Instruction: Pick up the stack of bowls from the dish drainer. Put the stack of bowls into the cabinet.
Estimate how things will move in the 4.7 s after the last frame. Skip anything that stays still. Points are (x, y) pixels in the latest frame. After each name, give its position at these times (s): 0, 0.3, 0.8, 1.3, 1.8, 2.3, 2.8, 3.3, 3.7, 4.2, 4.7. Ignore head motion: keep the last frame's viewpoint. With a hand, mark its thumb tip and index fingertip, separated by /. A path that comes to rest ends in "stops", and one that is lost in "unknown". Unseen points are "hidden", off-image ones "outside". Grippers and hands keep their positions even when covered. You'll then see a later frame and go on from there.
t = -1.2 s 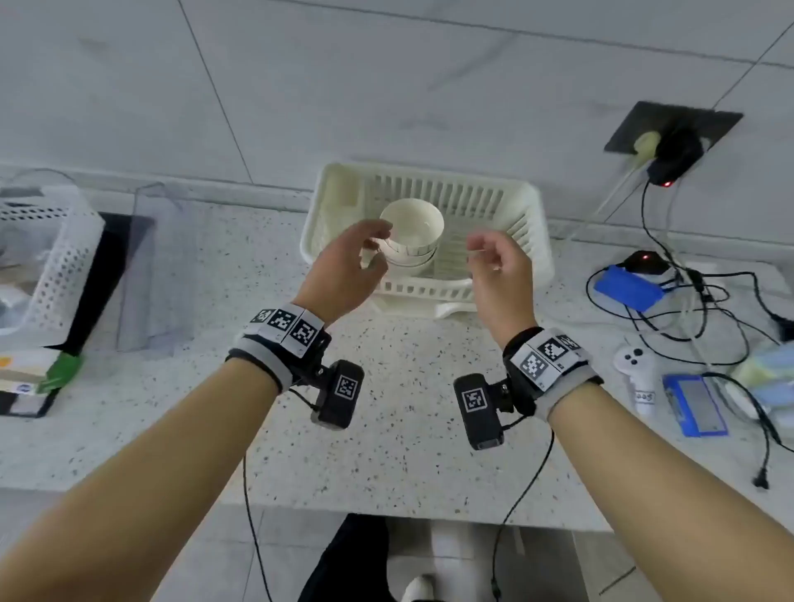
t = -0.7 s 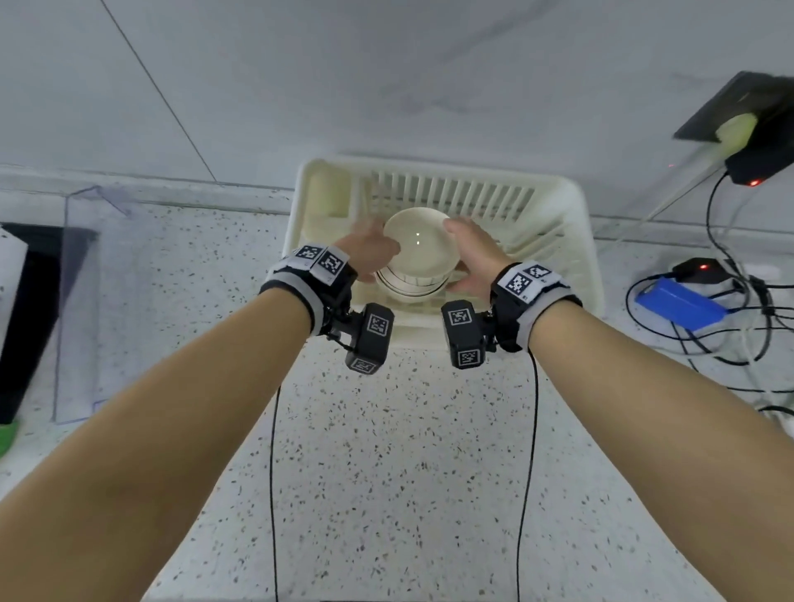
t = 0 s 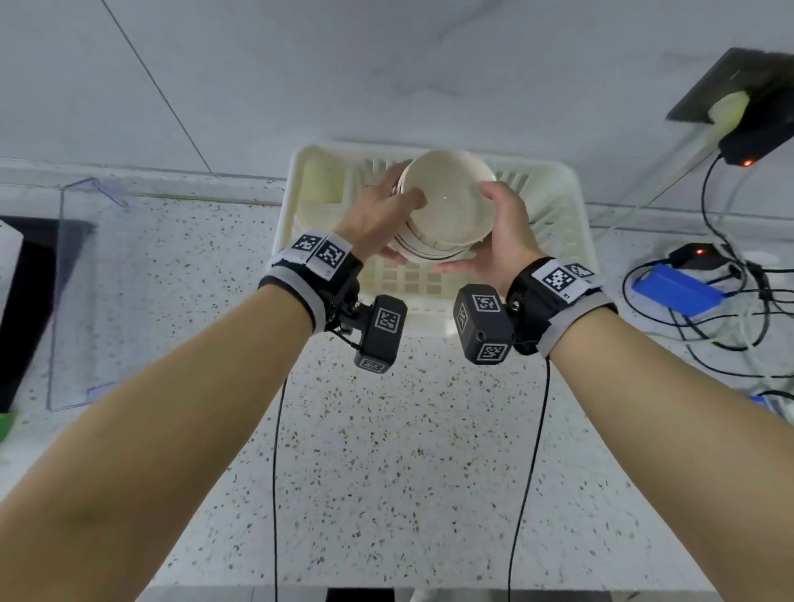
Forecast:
stack of white bowls: (444, 206) (484, 247) outside outside outside (448, 551) (437, 467) (432, 464) (433, 467) (433, 462) (433, 453)
left hand: (422, 200)/(413, 168) (455, 244)/(445, 203) outside/(553, 560) outside outside (433, 572)/(429, 526) (426, 480)/(421, 461) (419, 473)/(420, 459) (419, 481)/(405, 443) (433, 481)/(419, 445) (432, 471)/(422, 436)
right hand: (466, 184)/(461, 194) (525, 235)/(507, 242) outside/(618, 575) outside outside (465, 551)/(457, 527) (452, 462)/(450, 458) (448, 458)/(448, 451) (445, 481)/(467, 448) (429, 484)/(455, 446) (429, 474)/(455, 438)

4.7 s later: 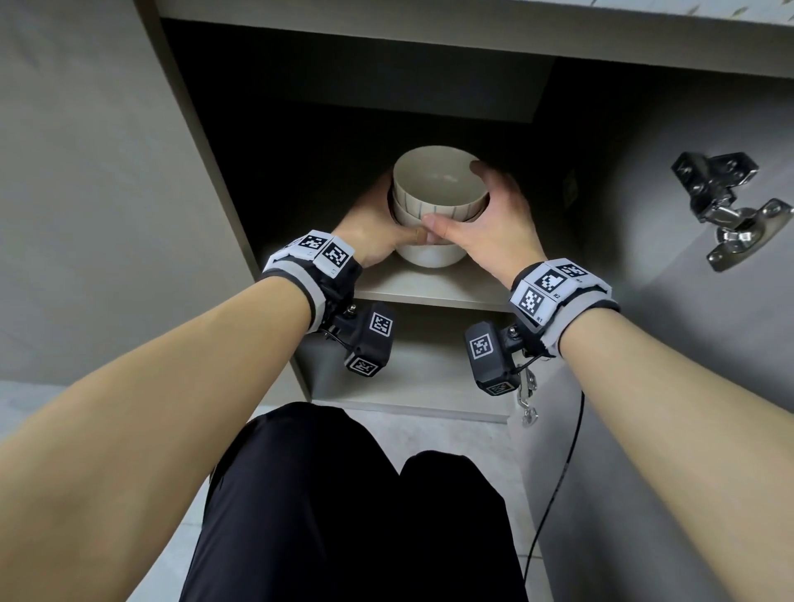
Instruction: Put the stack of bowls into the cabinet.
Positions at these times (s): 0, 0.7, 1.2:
right hand: (428, 216)/(475, 164) (427, 218)/(482, 157) (432, 215)/(489, 156)

